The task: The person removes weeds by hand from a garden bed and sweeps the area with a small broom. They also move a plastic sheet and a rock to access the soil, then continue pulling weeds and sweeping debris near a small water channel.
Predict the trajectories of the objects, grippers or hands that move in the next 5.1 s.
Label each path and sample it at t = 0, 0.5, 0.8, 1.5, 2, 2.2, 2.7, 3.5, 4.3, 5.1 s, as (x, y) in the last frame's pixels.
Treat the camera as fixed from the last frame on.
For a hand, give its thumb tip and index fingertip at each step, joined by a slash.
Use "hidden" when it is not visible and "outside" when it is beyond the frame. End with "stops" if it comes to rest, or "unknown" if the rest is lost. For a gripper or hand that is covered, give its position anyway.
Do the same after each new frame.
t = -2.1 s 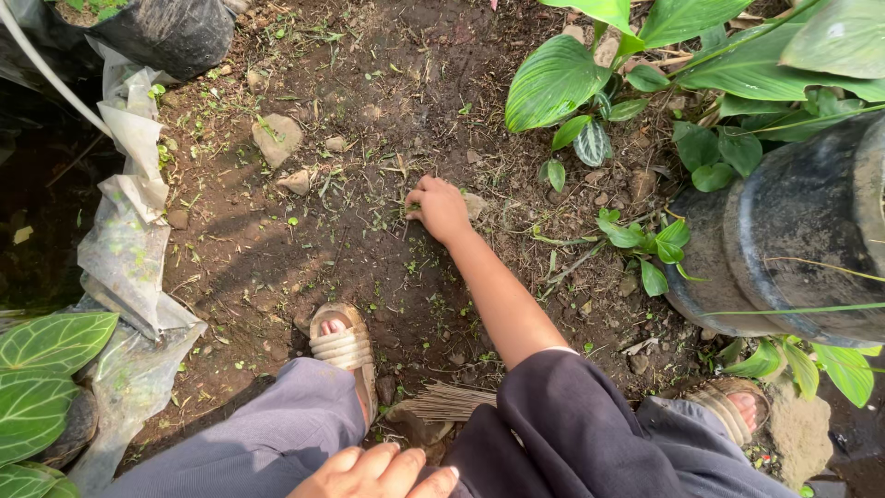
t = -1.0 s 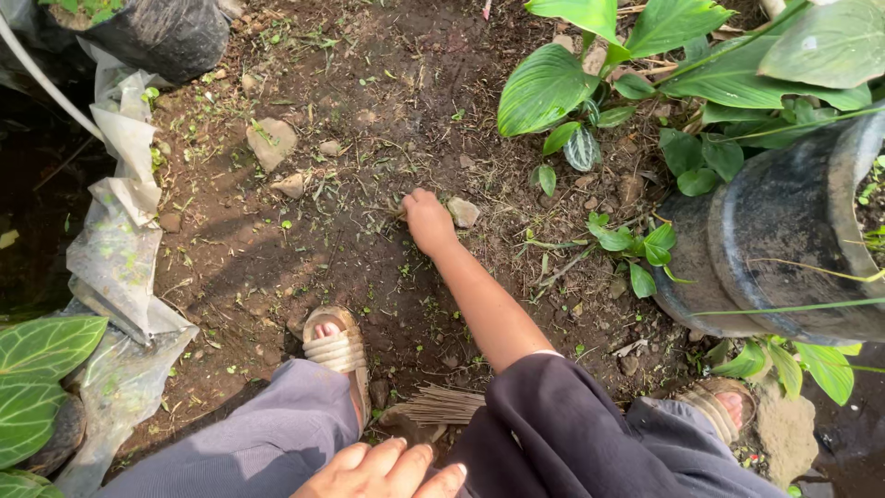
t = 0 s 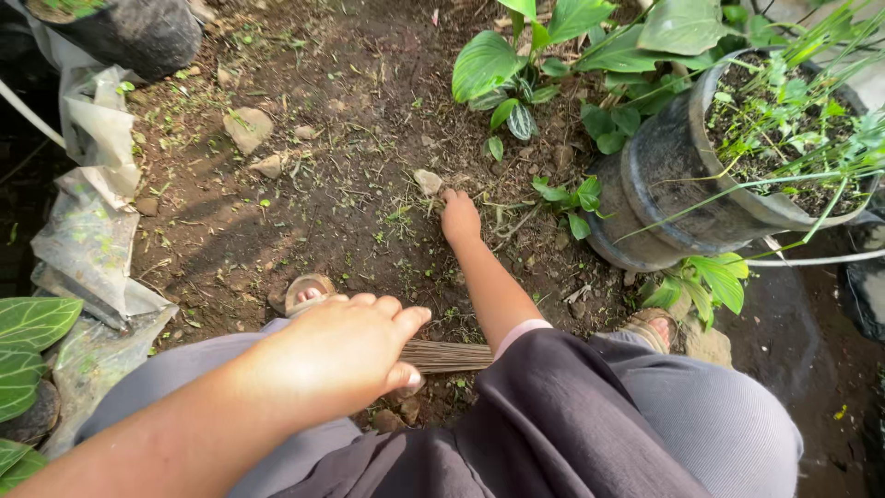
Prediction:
clump of small green weeds: (438, 202) (402, 249) (398, 273) (442, 253) (425, 265) (401, 278) (403, 273) hidden hidden hidden
left hand: (414, 380)/(426, 311) (362, 332)/(367, 261) (355, 347)/(362, 280) (387, 351)/(394, 289) (396, 357)/(396, 299) (397, 358)/(397, 301) (394, 362)/(399, 298) (407, 360)/(409, 302) (421, 366)/(415, 314) (422, 367)/(419, 312)
right hand: (442, 210)/(445, 197) (421, 241)/(415, 221) (415, 255)/(405, 248) (457, 244)/(451, 235) (443, 253)/(443, 244) (420, 264)/(417, 250) (408, 268)/(414, 261) (480, 228)/(488, 225) (385, 293)/(400, 291) (382, 285)/(432, 293)

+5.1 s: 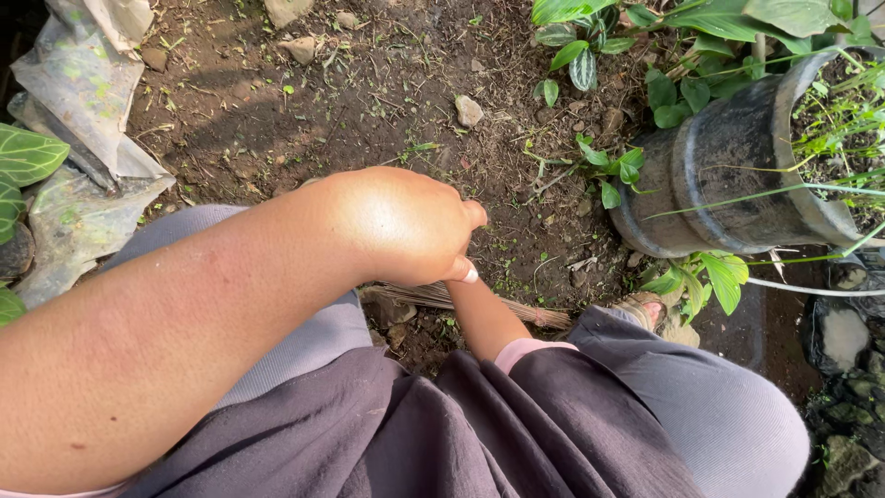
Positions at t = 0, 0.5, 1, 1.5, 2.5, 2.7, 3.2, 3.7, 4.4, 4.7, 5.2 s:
clump of small green weeds: hidden hidden hidden (462, 175) (479, 194) (480, 212) stops
left hand: (466, 279)/(467, 226) (464, 276)/(466, 224) (471, 276)/(472, 223) (470, 277)/(466, 228) (485, 284)/(484, 237) (469, 281)/(478, 223) (451, 274)/(460, 216) (459, 278)/(465, 219) (456, 278)/(462, 218) (460, 279)/(467, 218) (454, 274)/(468, 217)
right hand: (417, 196)/(466, 217) (431, 177)/(448, 176) (418, 203)/(426, 200) (441, 198)/(448, 191) (453, 223)/(455, 211) (476, 234)/(475, 219) (514, 236)/(519, 234) (481, 245)/(491, 243) (517, 231)/(519, 233) (515, 236)/(519, 235) (550, 212)/(556, 215)

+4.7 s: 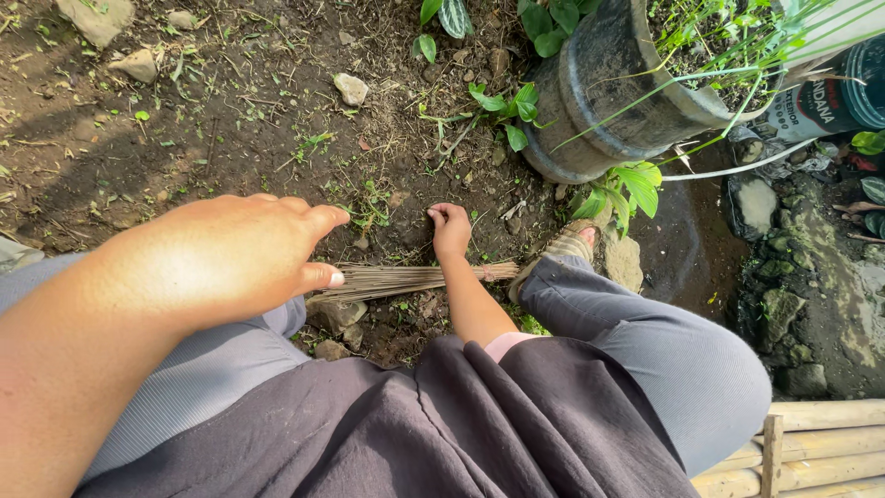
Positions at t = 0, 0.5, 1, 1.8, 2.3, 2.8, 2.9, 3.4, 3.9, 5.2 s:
left hand: (336, 280)/(334, 214) (328, 277)/(336, 213) (327, 276)/(330, 215) (321, 275)/(326, 211) (325, 275)/(330, 209) (335, 286)/(336, 222) (335, 287)/(336, 223) (341, 295)/(338, 228) (349, 301)/(346, 240) (369, 308)/(366, 248)
right hand: (434, 210)/(438, 208) (461, 178)/(468, 179) (459, 172)/(463, 173) (453, 181)/(457, 179) (513, 188)/(515, 193) (469, 206)/(476, 208) (443, 213)/(455, 211) (461, 228)/(467, 225) (447, 237)/(452, 234) (447, 254)/(456, 254)

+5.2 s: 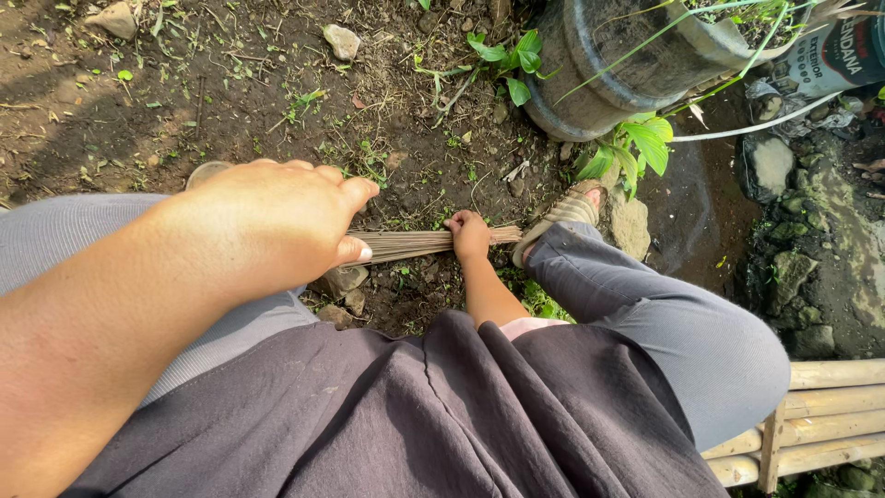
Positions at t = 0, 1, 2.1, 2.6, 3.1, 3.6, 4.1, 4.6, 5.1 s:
small stick broom: (418, 243) (420, 238) (482, 216) (519, 159) (448, 78) (415, 125) stops
left hand: (363, 254)/(358, 195) (365, 251)/(365, 184) (366, 270)/(365, 204) (344, 245)/(337, 188) (376, 172)/(358, 163) (377, 263)/(376, 248) (383, 260)/(383, 246) (384, 259)/(383, 242) (385, 250)/(385, 247)
right hand: (445, 220)/(455, 220) (456, 248)/(455, 224) (492, 212)/(493, 207) (534, 182)/(537, 162) (432, 152)/(438, 135) (410, 253)/(405, 243) (418, 232)/(421, 229) (423, 217)/(423, 209) (442, 197)/(456, 177)

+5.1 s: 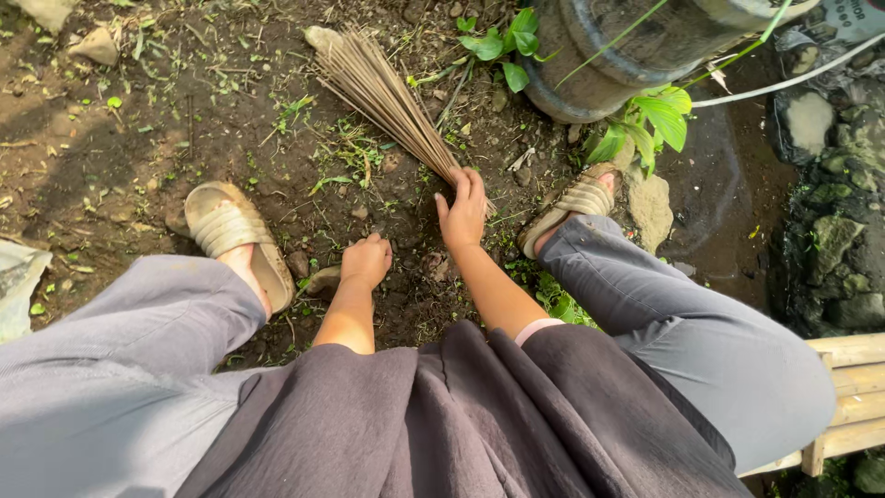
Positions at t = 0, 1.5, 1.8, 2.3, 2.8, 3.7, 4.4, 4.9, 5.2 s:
small stick broom: (402, 118) (529, 133) (507, 192) (420, 220) (397, 177) outside (418, 128) (437, 112) (445, 97)
clump of small green weeds: (354, 155) (354, 155) (354, 155) (354, 155) (306, 164) outside outside stops
left hand: (386, 257)/(385, 254) (141, 83)/(148, 9) (22, 10)/outside (126, 144)/(130, 72) (136, 187)/(134, 124) (163, 171)/(168, 110) (207, 163)/(183, 85) (178, 148)/(152, 58) (172, 142)/(146, 50)
right hand: (438, 199)/(450, 177) (571, 143)/(573, 139) (537, 203)/(535, 183) (440, 218)/(443, 208) (415, 193)/(401, 173) (466, 49)/(470, 37) (322, 173)/(318, 152) (357, 109)/(358, 108) (330, 108)/(330, 94)

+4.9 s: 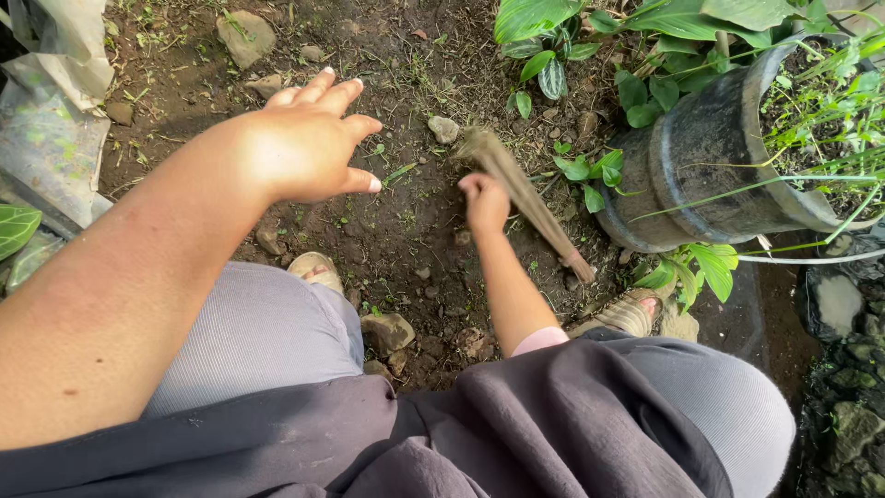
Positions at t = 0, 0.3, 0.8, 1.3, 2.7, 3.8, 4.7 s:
left hand: (374, 189)/(376, 122) (374, 185)/(375, 117) (376, 194)/(377, 125) (381, 185)/(382, 120) (374, 177)/(372, 116) (377, 179)/(372, 121) (364, 210)/(362, 180)
right hand: (465, 181)/(465, 180) (444, 174)/(447, 164) (445, 167)/(446, 168) (452, 172)/(455, 171) (449, 180)/(449, 182) (414, 211)/(413, 194) (462, 212)/(466, 215)

